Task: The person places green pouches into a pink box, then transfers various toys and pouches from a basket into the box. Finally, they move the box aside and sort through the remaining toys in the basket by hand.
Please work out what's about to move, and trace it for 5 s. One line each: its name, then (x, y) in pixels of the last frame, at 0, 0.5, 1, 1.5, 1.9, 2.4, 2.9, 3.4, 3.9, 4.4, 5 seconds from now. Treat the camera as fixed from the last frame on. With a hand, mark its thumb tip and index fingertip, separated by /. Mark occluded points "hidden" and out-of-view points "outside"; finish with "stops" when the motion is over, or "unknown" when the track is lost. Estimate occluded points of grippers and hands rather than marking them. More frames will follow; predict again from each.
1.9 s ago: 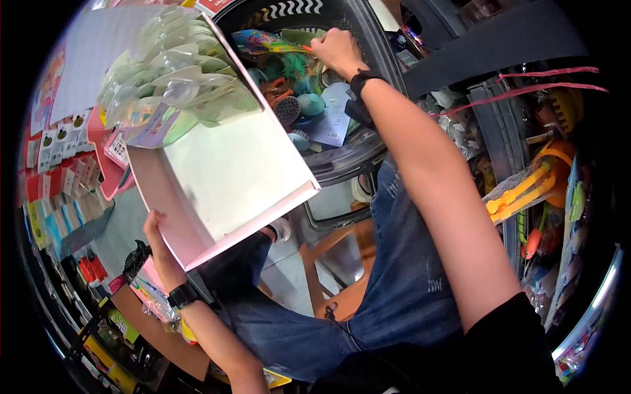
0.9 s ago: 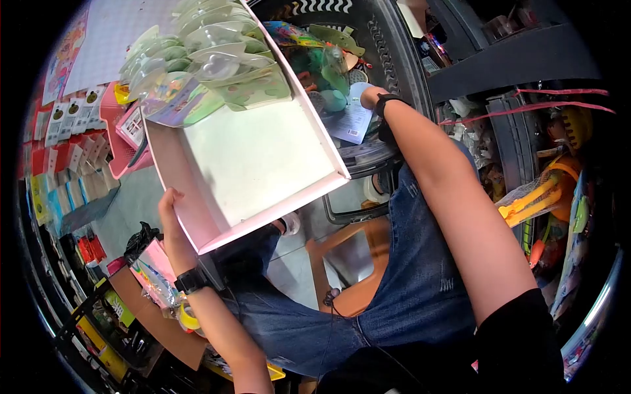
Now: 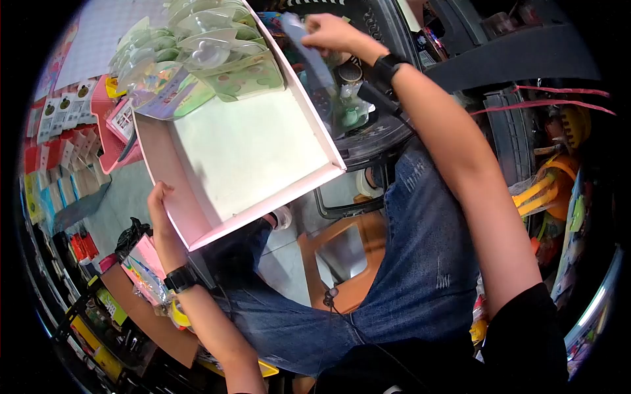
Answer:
pink cardboard display box: (235, 133) (236, 133) (235, 133) (235, 131) (236, 130) (235, 131) (227, 128) (204, 132) (183, 155) (222, 123) (236, 113)
blue printed pouch: (308, 51) (299, 32) stops
green pouch with clear front: (352, 106) (353, 105) (339, 108) (328, 38) (326, 36) (338, 67) hidden hidden hidden hidden hidden
iridescent purple pouch: hidden hidden hidden hidden hidden hidden (345, 23) (116, 133) (142, 134) (138, 135) (175, 107)
left hand: (166, 185)/(171, 189) (165, 184)/(170, 187) (166, 184)/(171, 187) (167, 184)/(170, 189) (167, 185)/(171, 188) (167, 185)/(175, 184) (163, 179)/(180, 180) (171, 176)/(179, 164) (160, 185)/(168, 179) (163, 175)/(180, 180) (166, 186)/(171, 193)
right hand: (303, 42)/(305, 41) (354, 90)/(362, 85) (342, 90)/(348, 93) (341, 22)/(343, 24) (346, 35)/(339, 37) (355, 122)/(352, 118) (366, 10)/(370, 7) (96, 88)/(111, 80) (152, 123)/(151, 108) (169, 157)/(160, 132) (339, 64)/(342, 70)

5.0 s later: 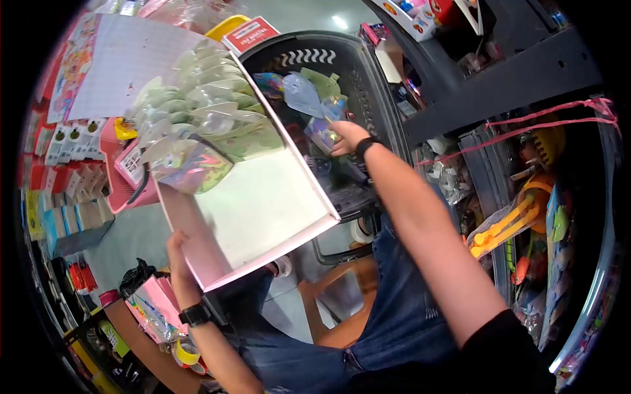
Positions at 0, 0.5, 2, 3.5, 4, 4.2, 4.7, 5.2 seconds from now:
pink cardboard display box: (242, 172) (247, 180) (209, 203) (237, 189) (226, 188) (213, 203) (196, 232) (200, 222)
blue printed pouch: (302, 95) (302, 95) hidden (339, 121) (249, 173) (143, 263) (161, 215) (153, 227)
iridescent purple pouch: (187, 164) (191, 166) (158, 177) (182, 166) hidden hidden hidden hidden
iridescent purple pouch: (323, 134) (317, 121) (193, 180) (195, 182) (191, 183) (184, 195) (175, 226) (180, 218)
left hand: (181, 234)/(184, 240) (182, 235)/(186, 242) (181, 234)/(187, 233) (184, 228)/(191, 236) (188, 224)/(197, 229) (186, 228)/(197, 234) (175, 239)/(183, 240) (180, 235)/(184, 236)
right hand: (329, 124)/(332, 129) (314, 129)/(310, 127) (212, 192)/(224, 184) (363, 94)/(361, 88) (371, 91)/(373, 51) (222, 191)/(224, 165) (202, 206)/(215, 187) (189, 205)/(205, 164)

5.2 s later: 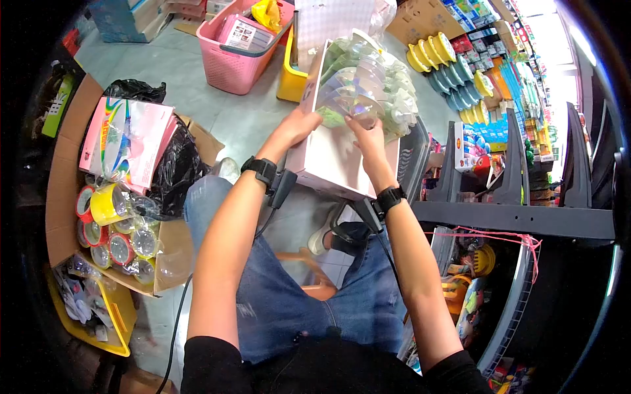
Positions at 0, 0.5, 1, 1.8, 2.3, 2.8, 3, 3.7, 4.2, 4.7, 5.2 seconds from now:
pink cardboard display box: (347, 130) (349, 133) (353, 130) (359, 136) (359, 135) (359, 136) (358, 138) (350, 135) (322, 141) (324, 144) (318, 139)
blue printed pouch: (352, 100) (353, 98) (350, 99) (349, 108) (357, 87) (359, 89) (362, 91) (340, 95) (316, 93) (320, 93) (314, 95)
green pouch with clear front: hidden hidden hidden hidden hidden hidden hidden (386, 166) (362, 166) (364, 165) (373, 156)
iridescent purple pouch: (335, 113) (337, 119) (338, 117) (336, 125) (341, 122) (344, 118) (347, 119) (326, 114) (299, 106) (303, 108) (297, 102)
left hand: (318, 118)/(310, 121) (317, 119)/(310, 123) (318, 120)/(310, 127) (320, 119)/(311, 128) (321, 119)/(314, 128) (319, 120)/(312, 128) (318, 120)/(311, 128) (300, 118)/(301, 127) (276, 114)/(270, 122) (281, 117)/(276, 125) (277, 116)/(273, 121)
right hand: (349, 117)/(364, 112) (354, 107)/(364, 100) (350, 103)/(369, 100) (360, 103)/(368, 102) (348, 114)/(372, 107) (351, 110)/(381, 105) (359, 112)/(393, 106) (405, 164)/(401, 164) (366, 167)/(366, 170) (365, 161)/(370, 163) (362, 166)/(366, 158)

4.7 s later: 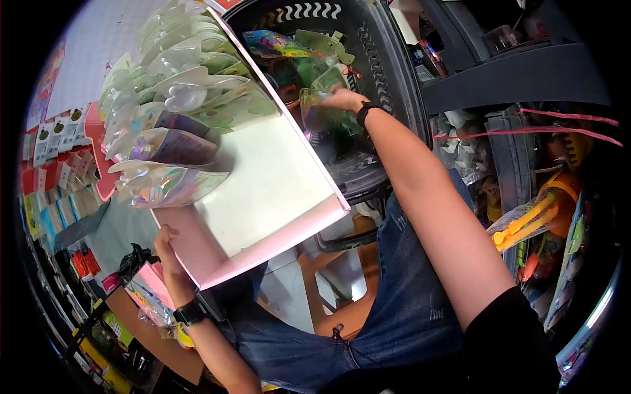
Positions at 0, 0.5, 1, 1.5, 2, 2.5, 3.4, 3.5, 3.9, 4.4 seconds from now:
pink cardboard display box: (237, 165) (227, 162) (225, 165) (233, 144) (238, 138) (236, 133) (227, 152) (208, 156) (175, 237) (138, 272)
blue printed pouch: (168, 148) (169, 152) (169, 151) (155, 144) (146, 168) (145, 176) hidden hidden hidden hidden
green pouch with clear front: (323, 103) (326, 80) (327, 77) (375, 8) (227, 156) (227, 126) (153, 249) (134, 263) (136, 310) (102, 314)
iridescent purple pouch: (173, 184) (163, 188) (161, 188) (184, 167) (192, 166) (192, 165) (159, 202) (148, 214) (132, 280) (119, 313)
left hand: (166, 230)/(173, 237) (165, 229)/(168, 237) (166, 229)/(169, 238) (172, 221)/(182, 223) (172, 228)/(180, 222) (168, 225)/(180, 220) (145, 264)/(163, 267) (142, 283)/(161, 280) (134, 331)/(144, 329) (140, 356)/(139, 345)
right hand: (314, 104)/(331, 90) (322, 108)/(321, 88) (325, 95)/(332, 89) (381, 16)/(368, 11) (241, 147)/(247, 141) (231, 120)/(235, 118) (430, 259)/(407, 241) (452, 244)/(432, 227) (446, 174)/(430, 159) (386, 185)/(374, 186)

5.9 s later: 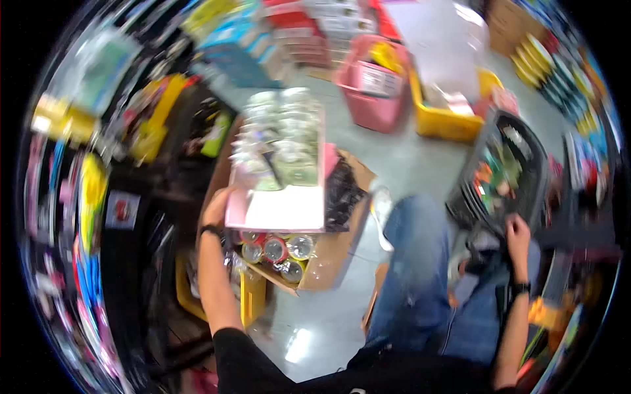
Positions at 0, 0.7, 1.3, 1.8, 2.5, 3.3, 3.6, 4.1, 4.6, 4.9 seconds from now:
pink cardboard display box: (278, 177) (287, 168) stops
black shopping basket: (501, 175) (538, 199) (521, 194) (495, 208) (482, 212) stops
clear green pouch with teal items: hidden (527, 224) (527, 224) (527, 224) (527, 224) (459, 240) (473, 225) (487, 217) (505, 221) (475, 240)
shiny holographic purple pouch: hidden hidden hidden hidden hidden hidden hidden (487, 187) (468, 178) (478, 189)
left hand: (231, 187)/(239, 191) (486, 240)/(498, 214) (478, 198)/(481, 188) (473, 190)/(473, 183) (468, 184)/(468, 175) (470, 189)/(468, 188) (470, 187)/(468, 185) (479, 178)/(477, 179) (462, 166)/(461, 169) (471, 168)/(473, 169)
right hand: (510, 223)/(509, 222) (498, 237)/(501, 224) (484, 233)/(484, 227) (464, 258)/(467, 253) (484, 214)/(483, 213) (465, 241)/(464, 240) (479, 222)/(476, 222) (503, 208)/(501, 207) (516, 205)/(511, 198) (492, 199)/(486, 195)

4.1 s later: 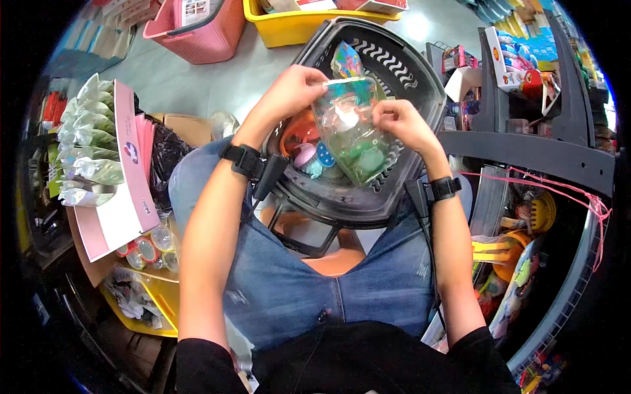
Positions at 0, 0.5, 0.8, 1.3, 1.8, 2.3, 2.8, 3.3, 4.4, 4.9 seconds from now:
clear green pouch with teal items: (355, 143) (396, 136) (354, 168) (354, 168) (354, 168) (354, 168) (354, 168) (336, 174) hidden hidden
shiny holographic purple pouch: (345, 98) (314, 90) (330, 104) (345, 93) (346, 96) (326, 86) (317, 117) (316, 119) (322, 107) (322, 115)
green pouch with shaped top: (379, 96) (379, 96) (379, 96) (379, 96) (379, 96) (379, 96) (379, 96) (379, 96) (368, 107) (370, 90)
left hand: (327, 89)/(326, 90) (300, 77)/(299, 81) (311, 76)/(317, 78) (347, 95)/(347, 87) (350, 99)/(349, 95) (322, 78)/(318, 97) (306, 117)/(300, 115) (317, 111)/(303, 107) (314, 106)/(306, 103) (318, 123)/(320, 111)
right hand: (381, 125)/(377, 124) (409, 114)/(399, 105) (357, 116)/(350, 109) (362, 104)/(355, 99) (357, 105)/(354, 104) (421, 80)/(408, 83) (383, 108)/(382, 108) (342, 174)/(352, 164) (365, 114)/(371, 102) (406, 92)/(407, 88)

